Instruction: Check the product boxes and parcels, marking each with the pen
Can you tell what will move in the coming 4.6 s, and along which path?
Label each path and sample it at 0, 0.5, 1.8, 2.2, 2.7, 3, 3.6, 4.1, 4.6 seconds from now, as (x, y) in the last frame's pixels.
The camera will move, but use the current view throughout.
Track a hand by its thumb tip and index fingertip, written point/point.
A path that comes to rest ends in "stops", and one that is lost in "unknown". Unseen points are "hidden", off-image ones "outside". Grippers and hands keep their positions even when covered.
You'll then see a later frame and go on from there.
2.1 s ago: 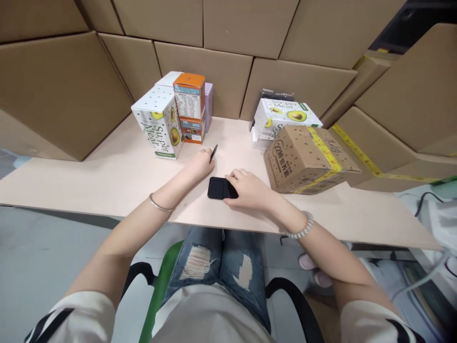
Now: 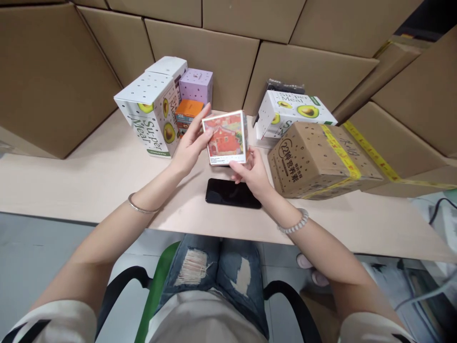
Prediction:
black pen: hidden hidden hidden hidden (229, 165) (241, 170) (247, 171) (276, 126) (276, 166)
orange-topped snack box: (226, 139) (230, 139) (220, 144) (229, 142) (225, 135) (228, 143) (232, 155) stops
left hand: (209, 127)/(209, 103) (232, 181)/(206, 117) (216, 131)/(207, 133) (225, 151)/(218, 123) (230, 161)/(218, 116) unknown
right hand: (227, 160)/(239, 149) (227, 163)/(249, 134) (217, 175)/(230, 149) (239, 161)/(233, 144) (242, 172)/(238, 166) (247, 173)/(248, 171) (247, 175)/(250, 174) (260, 148)/(263, 142) (257, 149)/(253, 144)

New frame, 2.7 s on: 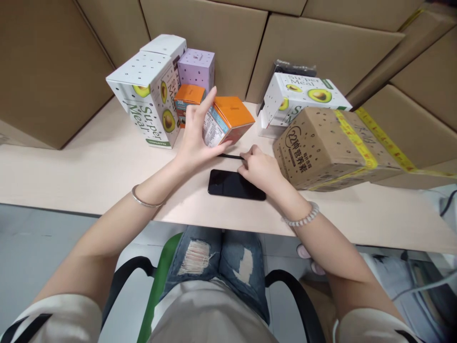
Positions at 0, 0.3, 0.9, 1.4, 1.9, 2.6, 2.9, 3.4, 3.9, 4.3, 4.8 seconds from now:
black pen: (232, 156) (244, 161) (250, 162) (283, 112) (284, 155) (316, 151) (321, 148) (301, 114) (239, 154) (239, 150) (239, 150)
black smartphone: (237, 185) (237, 185) (237, 185) (237, 185) (237, 185) (237, 185) (237, 185) (237, 185) (237, 185) (235, 184) (237, 146)
orange-topped snack box: (228, 122) (232, 131) (237, 144) (239, 139) (241, 141) (244, 152) (245, 153) (235, 142) (222, 130) (220, 129) (219, 119)
right hand: (245, 163)/(241, 157) (251, 164)/(252, 162) (250, 166)/(254, 165) (266, 137)/(269, 130) (264, 135)/(258, 131) (251, 134)/(256, 142) (251, 134)/(254, 142) (248, 135)/(253, 150) (242, 165)/(255, 170) (244, 200)/(240, 181) (240, 175)/(247, 136)

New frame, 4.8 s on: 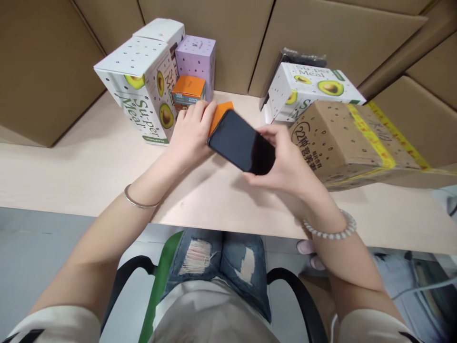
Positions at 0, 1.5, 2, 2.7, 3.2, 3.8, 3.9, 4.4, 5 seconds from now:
black smartphone: (242, 144) (228, 183) (221, 181) (220, 178) (223, 174) (234, 176) stops
orange-topped snack box: (221, 113) (218, 122) (245, 78) (321, 35) stops
orange-topped snack box: (190, 92) (190, 92) (190, 92) (190, 92) (195, 88) (237, 113) (236, 114) (240, 123) (242, 130)
left hand: (220, 137)/(220, 104) (218, 143)/(216, 103) (245, 103)/(223, 51) (315, 33)/(307, 9) (205, 106)/(196, 82) (230, 116)/(221, 95) (225, 111)/(219, 93) (235, 123)/(233, 116) (220, 105)/(237, 116)
right hand: (244, 175)/(252, 133) (243, 201)/(227, 172) (229, 200)/(220, 173) (227, 197)/(218, 169) (230, 191)/(225, 166) (241, 148)/(261, 123) (243, 145)/(260, 120) (240, 158)/(259, 125) (233, 156)/(262, 124)

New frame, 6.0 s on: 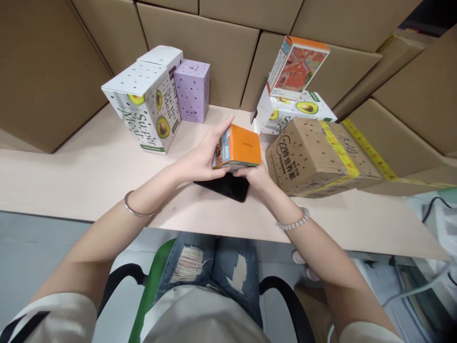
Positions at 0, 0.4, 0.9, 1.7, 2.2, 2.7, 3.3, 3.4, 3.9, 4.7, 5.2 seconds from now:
black pen: (238, 160) (239, 162) (287, 152) (302, 165) (299, 165) (251, 149) (240, 155) stops
black smartphone: (225, 187) (225, 187) (225, 187) (225, 187) (225, 187) (225, 187) (214, 180) (213, 179) (232, 144) (241, 140) (213, 182)
orange-topped snack box: (238, 149) (230, 135) (234, 136) (240, 163) (239, 162) (220, 137) (218, 131) (218, 131) (213, 131) (215, 134) (212, 125)
left hand: (234, 176)/(235, 117) (229, 162)/(230, 127) (229, 164)/(231, 134) (232, 180)/(250, 143) (231, 175)/(248, 144) (218, 157)/(214, 123) (219, 153)/(209, 116) (218, 152)/(209, 116) (221, 148)/(210, 118) (223, 152)/(211, 120) (216, 145)/(197, 106)
right hand: (233, 168)/(232, 154) (245, 167)/(248, 171) (260, 144)/(261, 145) (243, 152)/(258, 164) (241, 155)/(255, 166) (245, 161)/(252, 173) (219, 194)/(227, 182) (221, 193)/(228, 178) (229, 170)/(251, 135) (232, 163)/(256, 126) (220, 198)/(216, 175)

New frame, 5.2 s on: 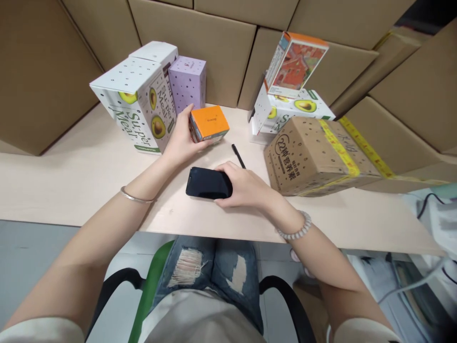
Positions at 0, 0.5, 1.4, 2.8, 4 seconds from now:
black pen: (239, 156) (239, 156) (235, 152) (238, 157) (259, 161)
orange-topped snack box: (209, 125) (246, 87) (306, 77) stops
purple tea box: (188, 82) (188, 82) (188, 82) hidden (208, 112)
left hand: (213, 145)/(193, 105) (238, 112)/(221, 58) (231, 82)/(211, 63) unknown
right hand: (218, 199)/(214, 175) (212, 202)/(213, 178) (233, 161)/(234, 158) (241, 165)/(242, 168) (245, 139)/(237, 136)

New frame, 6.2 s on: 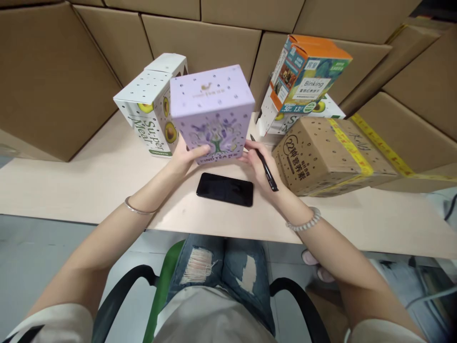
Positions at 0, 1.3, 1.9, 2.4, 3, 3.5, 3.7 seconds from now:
black pen: (265, 166) (268, 190) (271, 181) (235, 170) (232, 169) (222, 165) (222, 165)
purple tea box: (213, 114) (234, 141) (235, 140) (214, 129) (213, 128) (207, 125) (208, 125)
left hand: (207, 148)/(203, 122) (225, 157)/(212, 137) (226, 157)/(212, 137) (211, 139)/(193, 126) (209, 137)/(193, 126) (207, 133)/(185, 124) (206, 132)/(186, 124)
right hand: (248, 150)/(239, 144) (241, 163)/(242, 165) (239, 160)/(238, 164) (256, 167)/(248, 167) (255, 173)/(253, 175) (234, 204)/(233, 184) (234, 197)/(227, 171)

